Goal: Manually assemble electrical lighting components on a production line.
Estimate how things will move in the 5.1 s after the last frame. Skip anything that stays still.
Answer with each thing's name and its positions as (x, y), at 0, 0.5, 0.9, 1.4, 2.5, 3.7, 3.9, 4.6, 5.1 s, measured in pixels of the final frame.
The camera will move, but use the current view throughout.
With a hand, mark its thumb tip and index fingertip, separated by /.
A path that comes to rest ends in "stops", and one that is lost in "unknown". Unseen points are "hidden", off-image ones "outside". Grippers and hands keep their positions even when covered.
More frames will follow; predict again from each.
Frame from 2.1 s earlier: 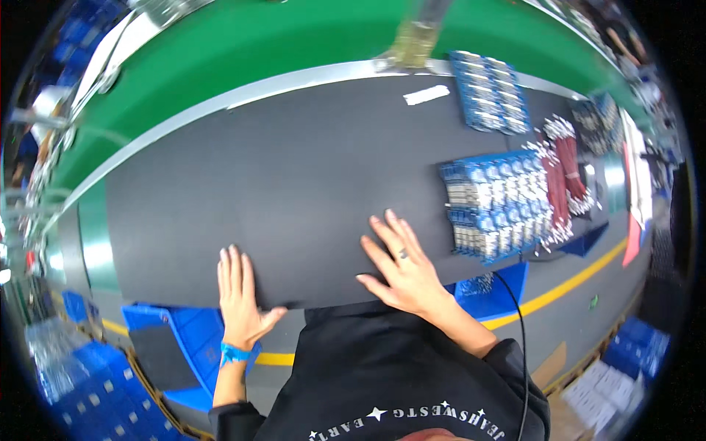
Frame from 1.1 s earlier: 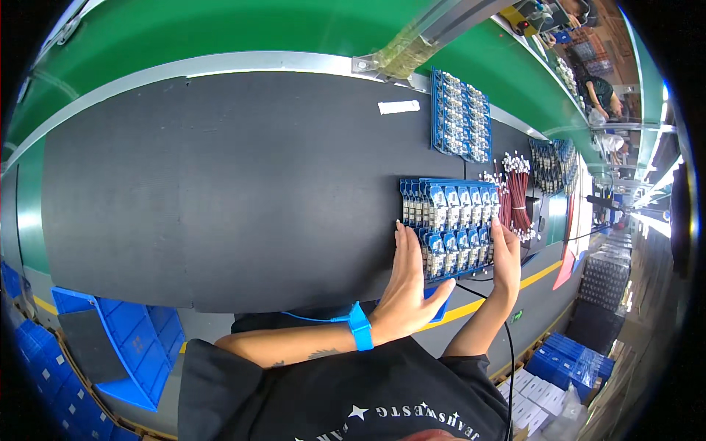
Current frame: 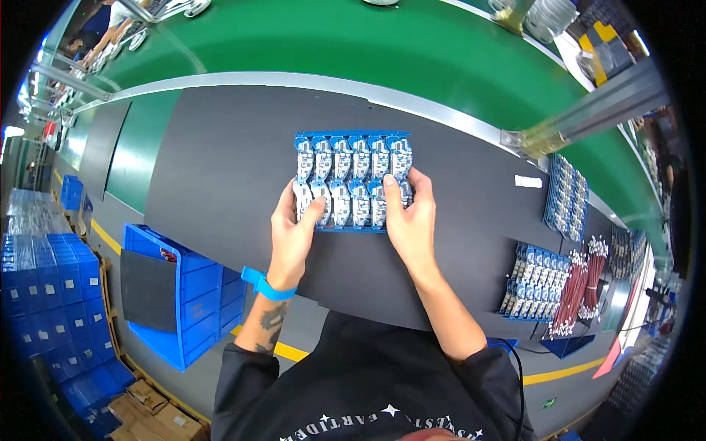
blue circuit board panel: (353, 182) (432, 173) (436, 174) (403, 163) (388, 160) (398, 161) stops
blue circuit board panel: hidden (339, 165) (307, 196) (343, 256) (343, 256) (343, 256) (343, 256) (375, 250) (378, 247)
blue circuit board panel: hidden hidden hidden hidden hidden (310, 247) (283, 233) stops
blue circuit board panel: hidden hidden (349, 167) (349, 167) (311, 166) stops
blue circuit board panel: (537, 282) (537, 282) (537, 282) (537, 282) (537, 282) (537, 282) (537, 282) (552, 295) (479, 272)
left hand: (320, 196)/(310, 176) (309, 178)/(303, 166) (251, 209)/(253, 194) (297, 261)/(285, 242) (355, 207)/(361, 163) (333, 278)/(332, 228) (404, 308)/(433, 259) (359, 285)/(386, 245) (366, 288)/(392, 246)
right hand: (391, 180)/(411, 168) (477, 175)/(482, 171) (478, 175)/(482, 174) (454, 164)/(462, 163) (512, 185)/(525, 181) (471, 281)/(494, 258) (524, 289)/(576, 269) (566, 298)/(592, 291) (501, 267)/(532, 256)

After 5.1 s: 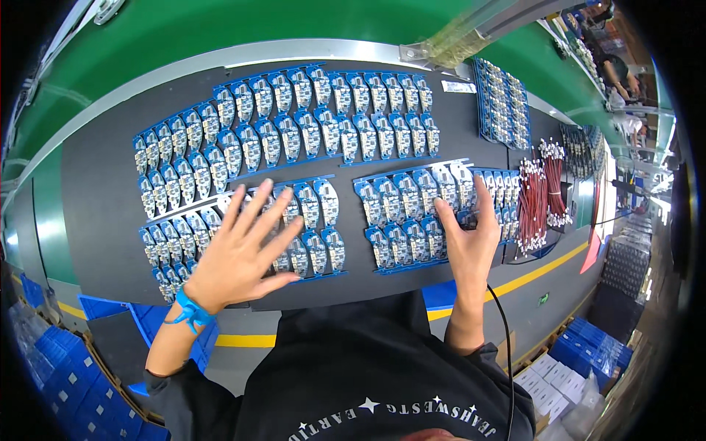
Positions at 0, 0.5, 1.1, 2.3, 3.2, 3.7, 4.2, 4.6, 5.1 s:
blue circuit board panel: (276, 121) (276, 121) (276, 121) (276, 121) (274, 122) (297, 140) stops
blue circuit board panel: (384, 117) (384, 117) (384, 117) (384, 117) (384, 117) (407, 129) (396, 141) (404, 141) (404, 141)
blue circuit board panel: (285, 229) (288, 227) hidden (295, 243) stops
blue circuit board panel: (417, 216) (400, 215) (403, 217) (403, 217) (403, 217) (409, 223) (394, 233) (404, 235) (404, 235)
stack of blue circuit board panels: (491, 207) (491, 207) (482, 212) (512, 105) stops
left hand: (291, 276)/(300, 222) (327, 274)/(342, 230) unknown
right hand: (443, 202)/(478, 180) (426, 205)/(463, 185) (512, 202)/(528, 200) (534, 109)/(534, 120) (467, 264)/(468, 252) (360, 202)/(362, 142) (335, 218)/(329, 170) (406, 185)/(420, 148) (531, 216)/(541, 216)

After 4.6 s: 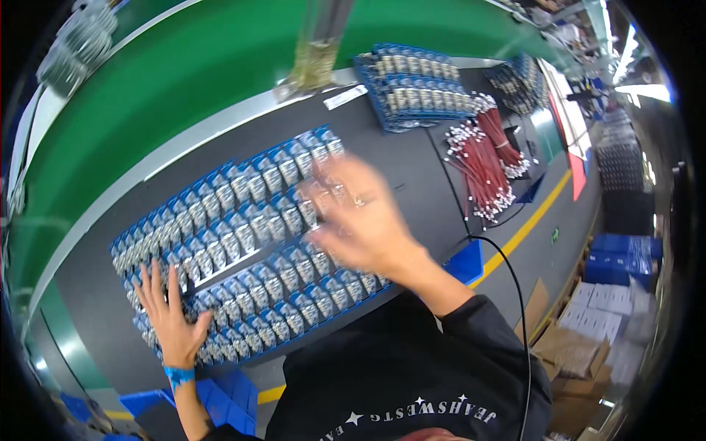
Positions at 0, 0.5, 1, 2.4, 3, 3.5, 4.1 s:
bundle of red wires with white connectors: (481, 168) (483, 173) (484, 174) (489, 183) (506, 164) (530, 172) (288, 266)
left hand: (207, 305)/(171, 265) (230, 303)/(216, 259) (230, 301)/(216, 260) (233, 305)/(220, 265) (230, 300)/(216, 259) (232, 301)/(215, 259) (353, 316)/(314, 241)
right hand: (320, 227)/(316, 188) (494, 185)/(506, 180) (499, 177)/(514, 173) (490, 183)/(491, 184) (498, 166)/(501, 176) (525, 182)/(526, 179) (305, 295)/(290, 266)

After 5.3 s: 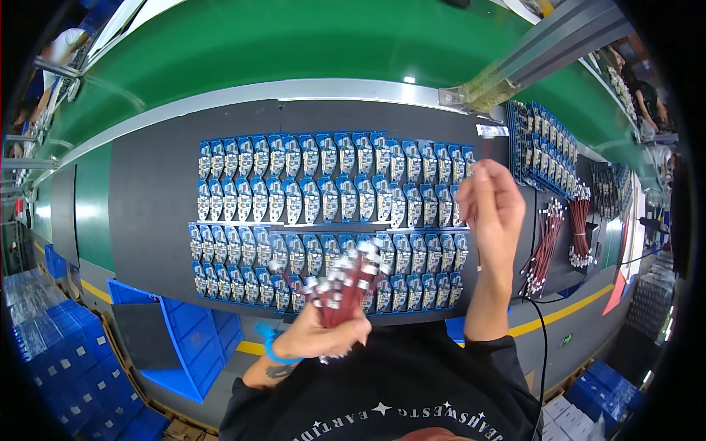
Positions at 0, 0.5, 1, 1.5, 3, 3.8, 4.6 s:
bundle of red wires with white connectors: (340, 300) (336, 262) (328, 258) (361, 230) (380, 261) (383, 267) (341, 257)
single red wire with white connectors: (485, 187) (468, 207) (448, 227) (425, 249) (510, 168) (497, 164) hidden
single red wire with white connectors: hidden hidden hidden hidden hidden (406, 237) (488, 159)
left hand: (364, 325)/(364, 330) (355, 269)/(361, 206) (346, 264)/(361, 209) (406, 240)/(405, 245) (411, 271)/(412, 277) (411, 264)/(427, 275) (346, 239)/(368, 242)
right hand: (473, 173)/(466, 172) (448, 193)/(449, 186) (451, 195)/(452, 187) (435, 259)/(434, 244) (486, 172)/(488, 173) (417, 230)/(418, 217) (473, 160)/(472, 156)

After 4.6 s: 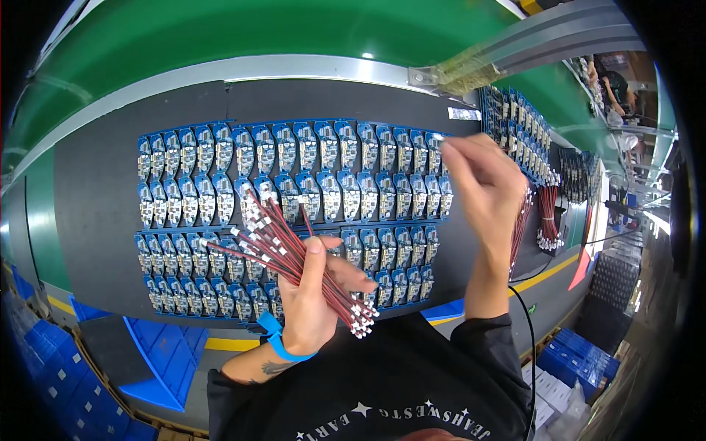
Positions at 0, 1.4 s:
left hand: (307, 242)/(332, 242) (331, 249)/(354, 251)

